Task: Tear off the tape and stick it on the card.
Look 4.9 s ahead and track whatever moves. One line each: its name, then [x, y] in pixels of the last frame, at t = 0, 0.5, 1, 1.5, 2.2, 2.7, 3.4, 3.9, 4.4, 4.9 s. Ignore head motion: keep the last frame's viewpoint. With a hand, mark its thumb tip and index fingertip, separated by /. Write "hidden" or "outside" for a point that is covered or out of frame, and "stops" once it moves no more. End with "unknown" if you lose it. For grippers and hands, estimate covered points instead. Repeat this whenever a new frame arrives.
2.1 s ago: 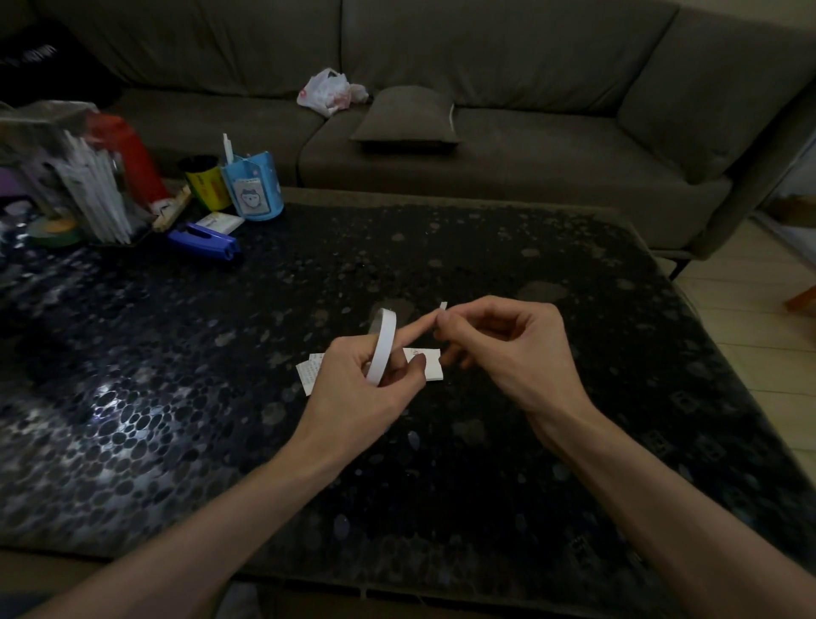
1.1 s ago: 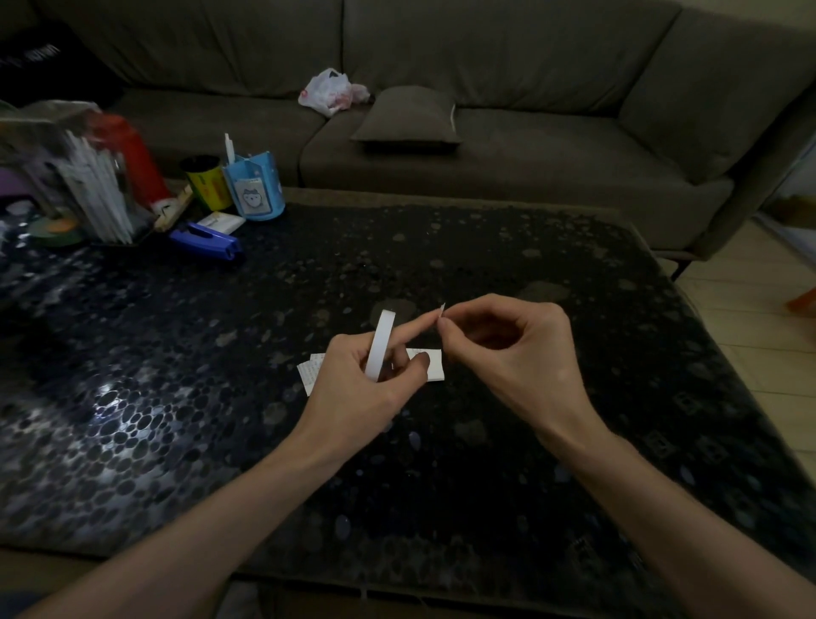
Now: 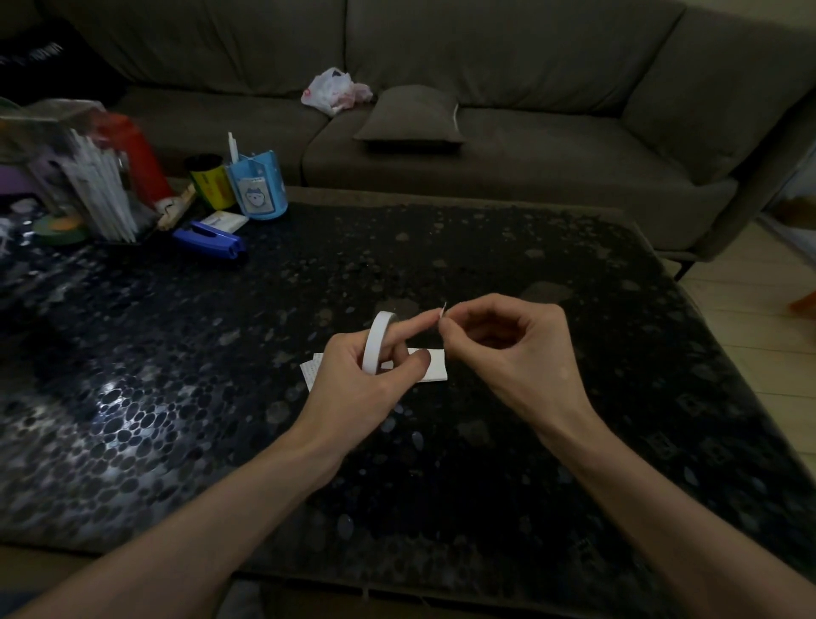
white tape roll: [379, 343] [380, 347] [375, 344] [380, 347] [344, 338] [344, 339] [346, 338] [360, 338] [379, 344] [383, 348]
small piece of adhesive tape: [444, 309] [447, 315] [443, 312] [442, 308] [408, 321] [409, 321] [410, 327] [425, 322] [441, 308] [443, 306]
left hand: [424, 354]/[440, 314] [424, 356]/[442, 317] [423, 352]/[437, 314] [427, 357]/[441, 311] [397, 323]/[406, 324] [394, 324]/[405, 326] [397, 328]/[410, 331] [407, 331]/[423, 323] [423, 347]/[437, 308] [422, 357]/[437, 320]

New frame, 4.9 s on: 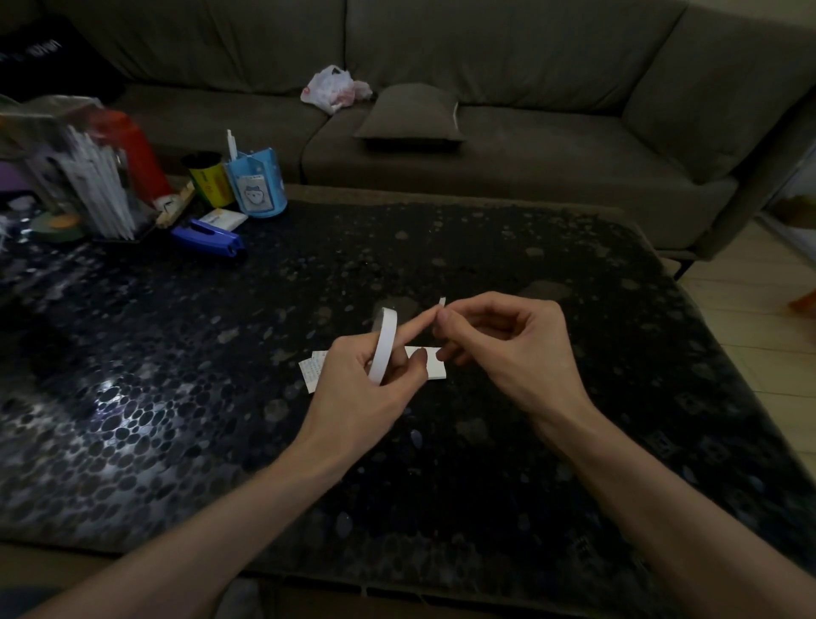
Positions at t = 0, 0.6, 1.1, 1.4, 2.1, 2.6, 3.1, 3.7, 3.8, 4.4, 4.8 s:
left hand: [421, 355]/[436, 317] [419, 357]/[432, 358] [422, 360]/[403, 394] [420, 359]/[408, 391] [422, 351]/[439, 310] [424, 352]/[444, 308] [428, 361]/[423, 368] [429, 357]/[448, 306] [427, 356]/[444, 300] [423, 362]/[444, 360] [422, 366]/[410, 395]

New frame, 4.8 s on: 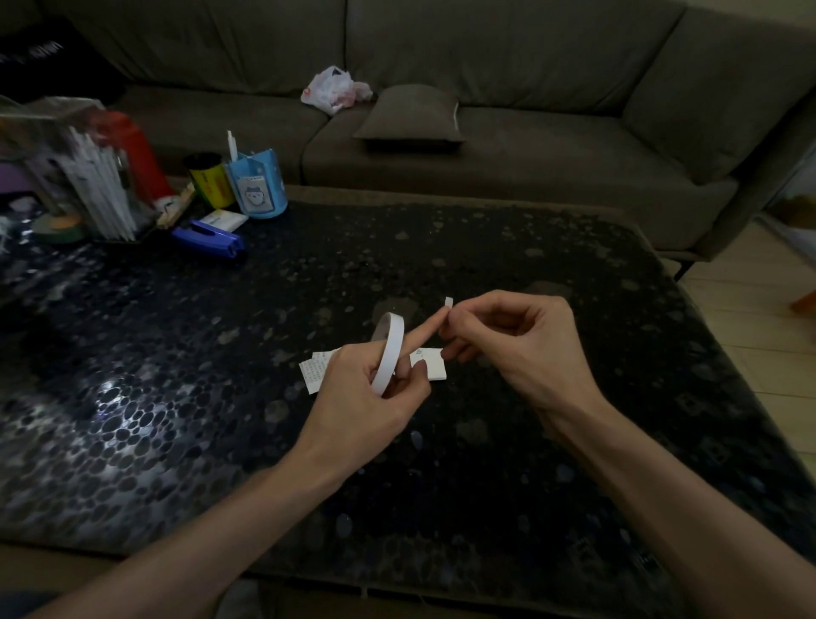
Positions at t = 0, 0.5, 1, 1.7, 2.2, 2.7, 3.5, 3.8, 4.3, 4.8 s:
left hand: [422, 367]/[411, 396] [421, 365]/[420, 379] [421, 364]/[421, 385] [420, 356]/[440, 320] stops
right hand: [453, 316]/[447, 318] [452, 316]/[445, 318] [455, 318]/[449, 319] [453, 327]/[447, 316] stops

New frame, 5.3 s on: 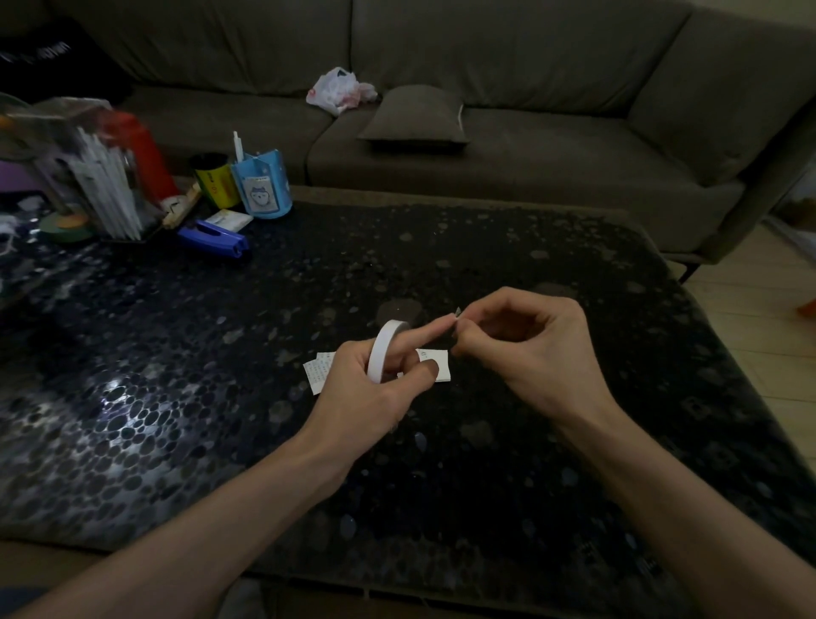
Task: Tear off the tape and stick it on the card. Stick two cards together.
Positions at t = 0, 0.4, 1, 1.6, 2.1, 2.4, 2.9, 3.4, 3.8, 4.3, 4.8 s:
white tape roll: [385, 352] [380, 350] [389, 353] [394, 357] [386, 351] [380, 348] [365, 344] [358, 344] [359, 344] [365, 346] [351, 342]
small piece of adhesive tape: [456, 314] [457, 309] [456, 304] [453, 308] [451, 305] [454, 309] [438, 314] [431, 317] [426, 317] [427, 319] [414, 315]
white tape backing scrap: hidden hidden hidden hidden hidden hidden [451, 318] [450, 322] [453, 325] [524, 367] [523, 365]
left hand: [433, 362]/[451, 318] [433, 358]/[451, 318] [434, 362]/[456, 306] [432, 368]/[457, 375] [429, 360]/[452, 311] [426, 356]/[448, 314] [410, 347]/[432, 320] [401, 350]/[426, 323] [401, 351]/[426, 323] [403, 354]/[427, 323] [390, 349]/[411, 318]
right hand: [458, 329]/[457, 325] [457, 319]/[453, 319] [460, 314]/[457, 313] [459, 323]/[453, 320] [463, 315]/[453, 310] [461, 320]/[455, 316] [460, 325]/[460, 321] [458, 329]/[457, 323] [463, 327]/[462, 323] [527, 365]/[525, 358] [526, 366]/[529, 351]

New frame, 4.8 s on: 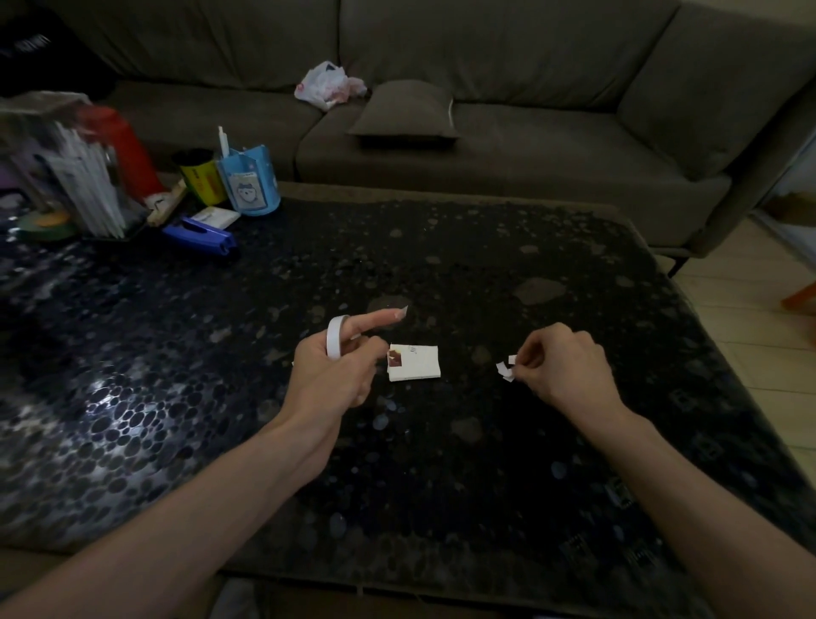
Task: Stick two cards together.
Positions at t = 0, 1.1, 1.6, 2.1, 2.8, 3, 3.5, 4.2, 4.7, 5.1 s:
white tape roll: [338, 340] [293, 340] [303, 342] [315, 348] [344, 377] [344, 378] [348, 379] [329, 368] [317, 406] [324, 414]
small piece of adhesive tape: [402, 311] [358, 311] [369, 313] [381, 322] [405, 346] [405, 347] [412, 352] [422, 351] [410, 385] [409, 412]
white card with red picture: [413, 361] [404, 359] [410, 387] [405, 413] [412, 421] stops
left hand: [378, 345]/[399, 314] [338, 345]/[357, 312] [348, 349]/[368, 316] [362, 355]/[379, 324] [393, 372]/[410, 350] [390, 371]/[407, 352] [394, 376]/[415, 357] [376, 374]/[374, 335] [370, 449]/[395, 396] [378, 460]/[399, 404]
right hand: [516, 361]/[519, 346] [408, 364]/[405, 355] [414, 405]/[407, 392] [400, 419]/[413, 418] [422, 368]/[402, 337] [421, 360]/[406, 343] [421, 350]/[413, 349] [434, 350]/[429, 350] [429, 369]/[414, 390] [421, 407]/[415, 421]

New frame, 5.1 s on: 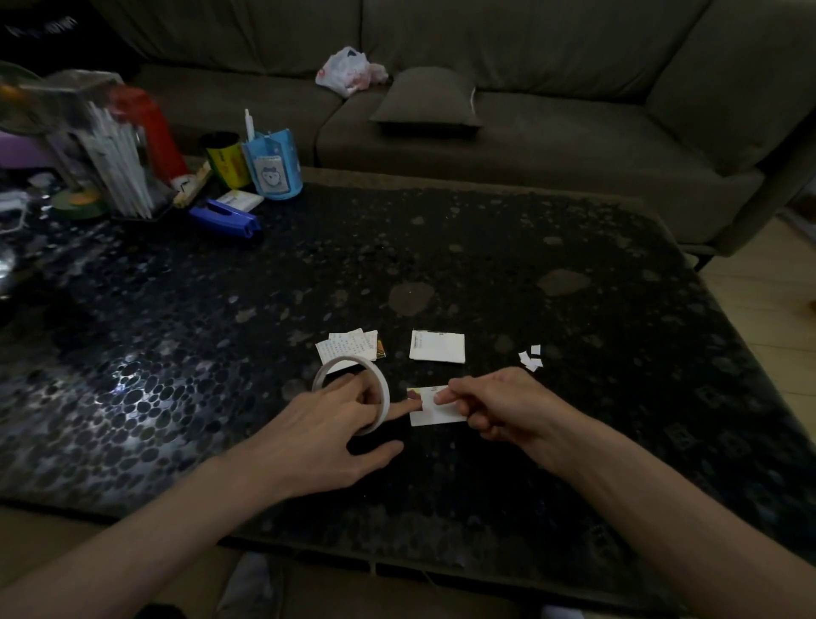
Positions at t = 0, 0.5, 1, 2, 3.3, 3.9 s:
white tape roll: [351, 394] [360, 394] [359, 395] [357, 393] [368, 394] [368, 397]
left hand: [403, 441]/[424, 388] [420, 449]/[433, 385] [417, 449]/[429, 387] [415, 452]/[427, 387] [422, 439]/[436, 386] [416, 430]/[431, 391]

